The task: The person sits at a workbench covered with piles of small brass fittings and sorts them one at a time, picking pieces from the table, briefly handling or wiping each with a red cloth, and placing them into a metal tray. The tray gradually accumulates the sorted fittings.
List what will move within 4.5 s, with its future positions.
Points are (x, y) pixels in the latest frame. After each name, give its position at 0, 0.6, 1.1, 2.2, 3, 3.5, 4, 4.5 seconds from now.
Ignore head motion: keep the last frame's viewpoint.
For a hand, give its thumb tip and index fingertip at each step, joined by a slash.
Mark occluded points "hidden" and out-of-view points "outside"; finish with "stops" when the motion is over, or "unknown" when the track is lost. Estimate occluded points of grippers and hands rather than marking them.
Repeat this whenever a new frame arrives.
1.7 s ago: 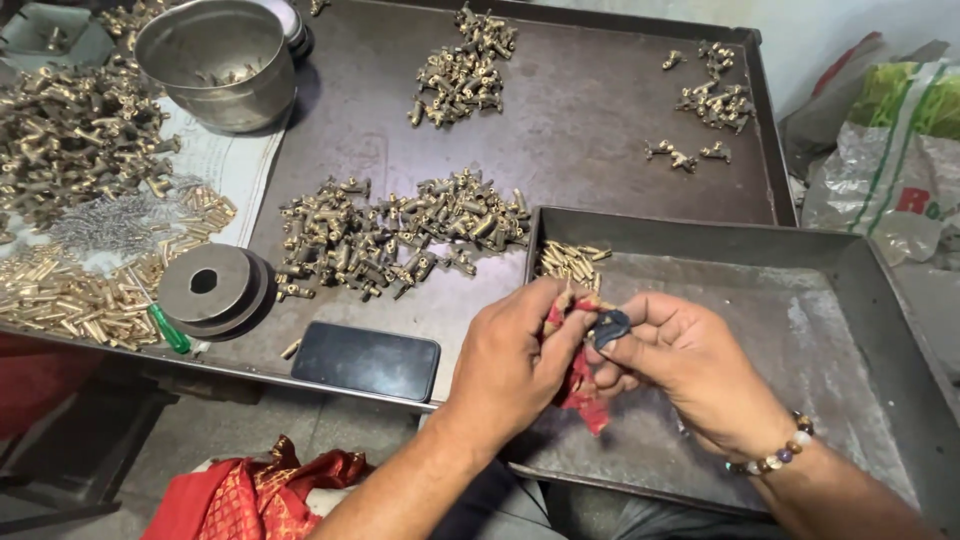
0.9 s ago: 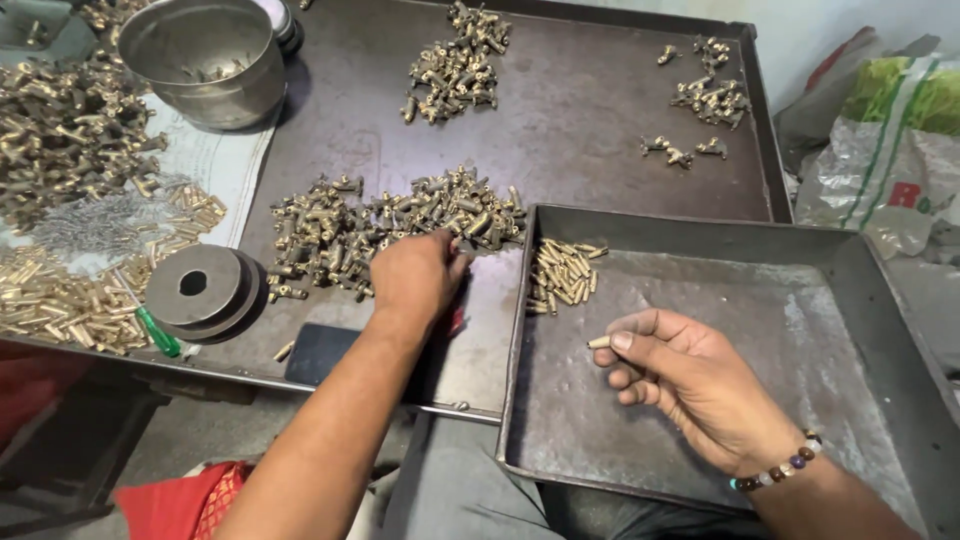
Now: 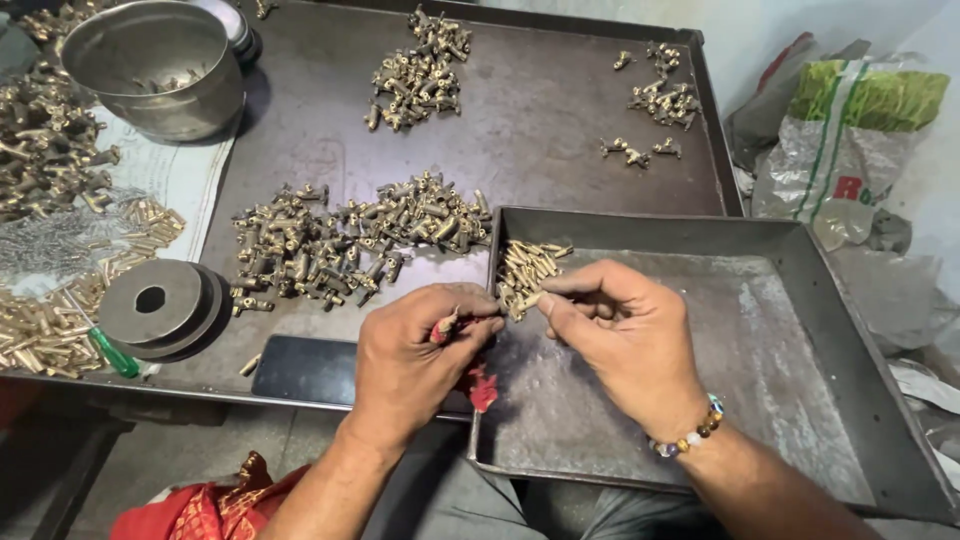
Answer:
small red cloth rag: (478, 384) (480, 385) (261, 240) (546, 380) hidden hidden (481, 399) (479, 420)
small brass pin: (531, 300) (507, 312) hidden hidden hidden hidden hidden hidden
small brass pin: hidden hidden hidden (572, 317) (619, 312) (592, 317) (564, 301) (553, 306)
left hand: (495, 325)/(485, 305) (492, 330)/(482, 313) (273, 245)/(253, 238) (560, 335)/(565, 309) (405, 275)/(381, 270) (422, 267)/(406, 265) (523, 321)/(517, 303) (523, 338)/(518, 317)
right hand: (546, 308)/(544, 289) (524, 328)/(514, 296) (603, 282)/(600, 254) (592, 328)/(578, 331) (645, 317)/(634, 309) (615, 323)/(608, 300) (585, 309)/(580, 288) (569, 310)/(567, 290)

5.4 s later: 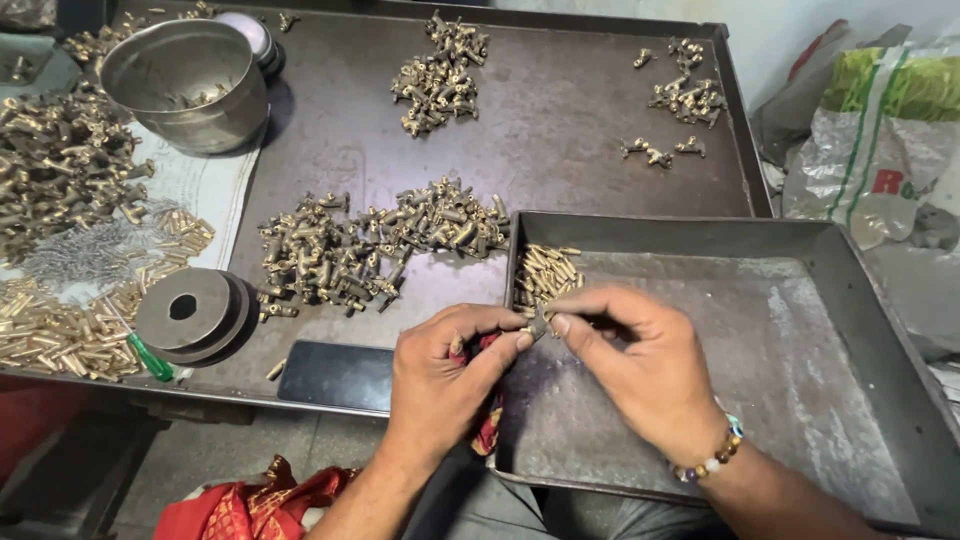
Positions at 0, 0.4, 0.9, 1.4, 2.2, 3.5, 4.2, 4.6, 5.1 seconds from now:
small red cloth rag: (487, 420) (349, 345) (297, 345) (444, 324) (535, 395) (457, 410) (453, 408) (323, 269) (322, 273)
small brass pin: hidden hidden hidden (579, 289) (590, 328) (540, 311) (495, 315) hidden hidden
brass valve fitting: hidden hidden hidden hidden hidden (497, 312) (487, 309) (347, 195) (350, 199)
left hand: (519, 339)/(515, 320) (345, 261)/(332, 252) (304, 270)/(277, 270) (444, 274)/(437, 257) (567, 329)/(561, 310) (488, 330)/(490, 301) (483, 328)/(484, 302) (350, 206)/(353, 191) (342, 221)/(333, 211)
right hand: (566, 320)/(561, 305) (618, 310)/(607, 267) (598, 287)/(588, 259) (593, 293)/(598, 282) (615, 322)/(602, 353) (559, 321)/(551, 296) (555, 361)/(526, 286) (613, 301)/(609, 272) (591, 262)/(578, 246)

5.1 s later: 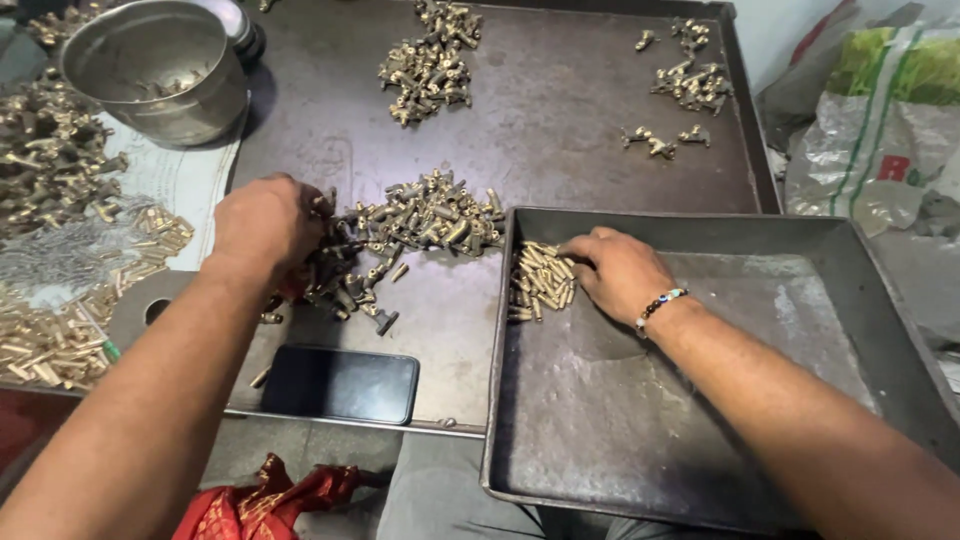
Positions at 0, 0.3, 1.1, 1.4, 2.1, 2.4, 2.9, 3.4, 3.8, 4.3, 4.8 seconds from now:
small red cloth rag: (295, 282) (317, 348) (509, 378) (502, 436) (470, 444) (458, 448) (439, 452) (400, 400) (252, 336) (328, 328) (507, 390)
small brass pin: hidden (581, 286) (540, 311) (544, 334) (541, 351) (541, 349) (517, 342) hidden hidden hidden hidden
brass valve fitting: (386, 321) (386, 321) (386, 321) (386, 321) (383, 326) (377, 319) (504, 352) (439, 305) hidden hidden hidden
left hand: (315, 227)/(306, 215) (361, 264)/(350, 245) (513, 310)/(517, 276) (540, 349)/(536, 329) (361, 325)/(363, 323) (360, 318)/(359, 316) (480, 353)/(477, 339) (417, 299)/(424, 291) (257, 255)/(236, 253) (323, 283)/(324, 268) (501, 328)/(493, 297)
right hand: (579, 268)/(566, 251) (596, 291)/(589, 270) (562, 313)/(557, 312) (575, 331)/(567, 331) (564, 358)/(553, 341) (561, 356)/(557, 335) (536, 354)/(536, 333) (577, 353)/(563, 265) (600, 286)/(591, 253) (577, 270)/(580, 259) (557, 317)/(554, 316)

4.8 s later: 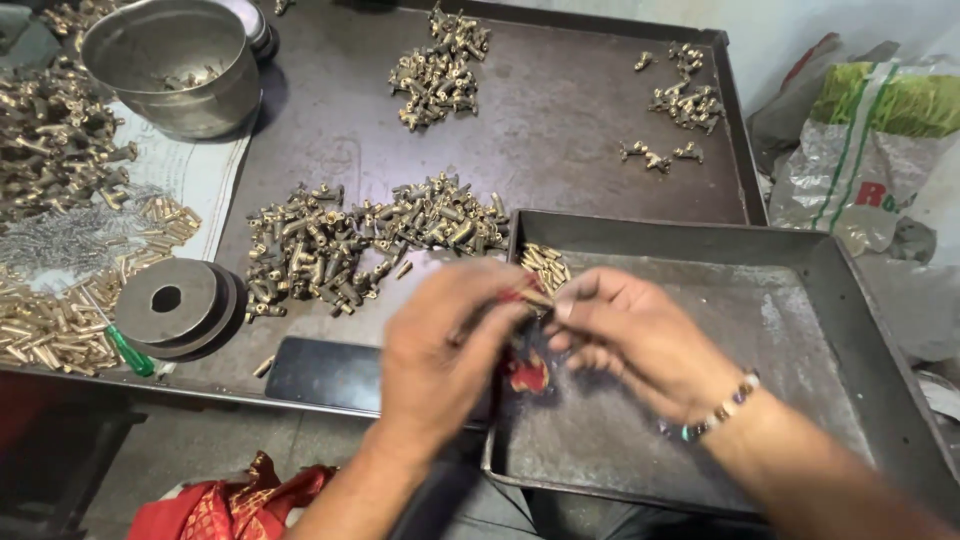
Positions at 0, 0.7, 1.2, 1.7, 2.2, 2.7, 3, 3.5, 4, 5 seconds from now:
small red cloth rag: (525, 363) (498, 426) (381, 305) (444, 351) (512, 392) (422, 353) (378, 334) (318, 308) (560, 328) (549, 435)
small brass pin: (538, 299) (550, 350) (560, 332) (565, 312) (550, 322) hidden hidden hidden hidden hidden
brass valve fitting: hidden hidden hidden (488, 280) (541, 328) hidden hidden hidden hidden hidden
small brass pin: hidden hidden hidden hidden hidden hidden hidden hidden (576, 293) (628, 334)
left hand: (520, 306)/(515, 276) (528, 343)/(520, 334) (381, 238)/(384, 239) (471, 291)/(468, 272) (523, 340)/(521, 321) (363, 242)/(353, 228) (261, 231)/(243, 232) (320, 255)/(311, 238) (544, 304)/(544, 270) (567, 348)/(552, 351)
right hand: (564, 308)/(561, 307) (573, 342)/(562, 355) (588, 333)/(577, 338) (584, 323)/(579, 303) (570, 336)/(567, 310) (618, 336)/(610, 274) (604, 304)/(599, 271) (583, 281)/(587, 265) (587, 300)/(578, 279) (647, 327)/(631, 345)

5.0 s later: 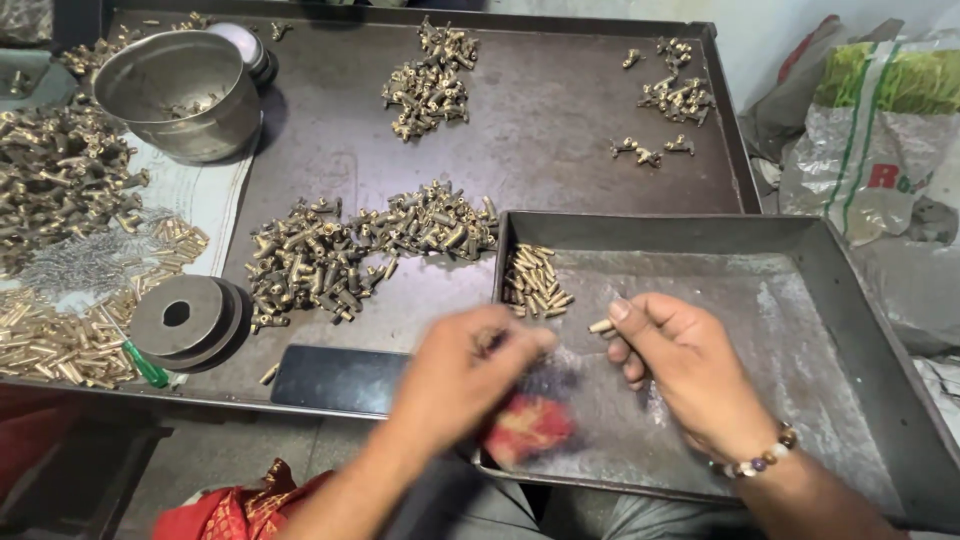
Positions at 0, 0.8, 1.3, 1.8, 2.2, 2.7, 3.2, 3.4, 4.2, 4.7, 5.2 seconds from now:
small red cloth rag: (525, 426) (489, 413) (466, 404) (392, 361) (373, 334) (352, 303) (580, 297) (541, 292) (428, 279) hidden hidden
small brass pin: (602, 326) (576, 335) (527, 322) hidden hidden hidden hidden hidden hidden hidden hidden
brass valve fitting: hidden (397, 273) (512, 328) (418, 274) hidden hidden hidden hidden hidden hidden hidden
small brass pin: hidden hidden hidden hidden hidden (551, 306) (552, 308) (553, 309) (555, 313) (555, 325) (553, 334)
left hand: (538, 341)/(527, 345) (382, 275)/(381, 268) (489, 333)/(486, 313) (404, 284)/(398, 270) (280, 253)/(257, 247) (354, 254)/(356, 231) (555, 347)/(585, 298) (558, 330)/(554, 308) (431, 244)/(422, 235) (418, 249)/(428, 241) (431, 266)/(414, 248)
right hand: (619, 318)/(607, 337) (598, 334)/(585, 335) (544, 337)/(545, 314) (541, 342)/(540, 270) (590, 301)/(585, 272) (567, 307)/(569, 288) (580, 331)/(565, 335) (566, 352)/(552, 344) (577, 328)/(567, 337) (573, 339)/(566, 346) (571, 347)/(563, 353)

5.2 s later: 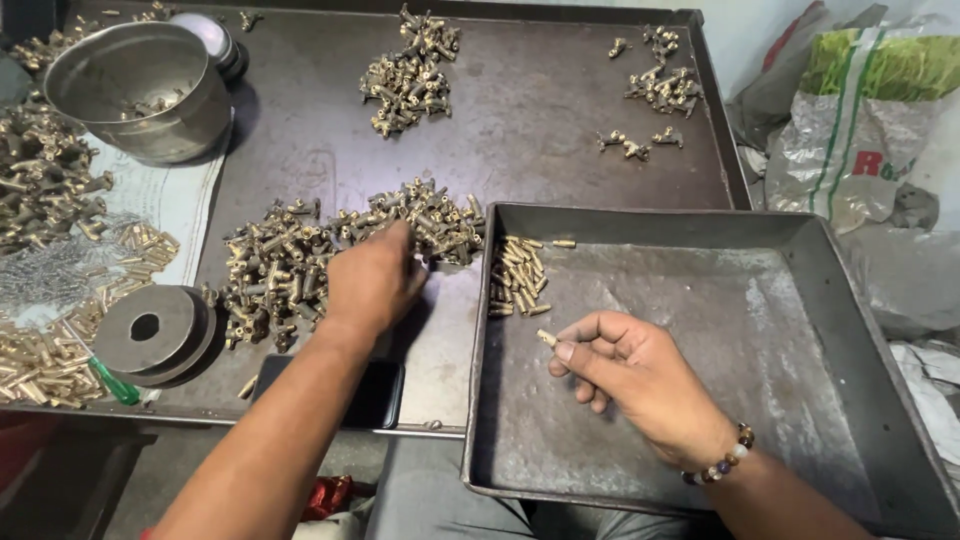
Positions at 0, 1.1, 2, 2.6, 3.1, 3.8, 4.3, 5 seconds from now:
small red cloth rag: hidden (435, 337) hidden hidden hidden (563, 406) (580, 400) hidden
small brass pin: (547, 337) (524, 327) hidden hidden hidden hidden hidden hidden
brass valve fitting: hidden (454, 282) (275, 222) hidden hidden hidden hidden hidden
small brass pin: hidden hidden hidden hidden (532, 304) hidden hidden (576, 399)
left hand: (421, 264)/(402, 246) (440, 286)/(434, 273) (279, 223)/(260, 214) (254, 220)/(248, 203) (434, 309)/(436, 270) (555, 384)/(548, 370) (580, 430)/(572, 402) (427, 267)/(428, 263)
right hand: (567, 352)/(559, 357) (541, 336)/(535, 320) (550, 367)/(539, 295) (567, 309)/(567, 277) (546, 317)/(537, 294) (586, 385)/(568, 368) (587, 398)/(560, 421) (599, 412)/(583, 399)

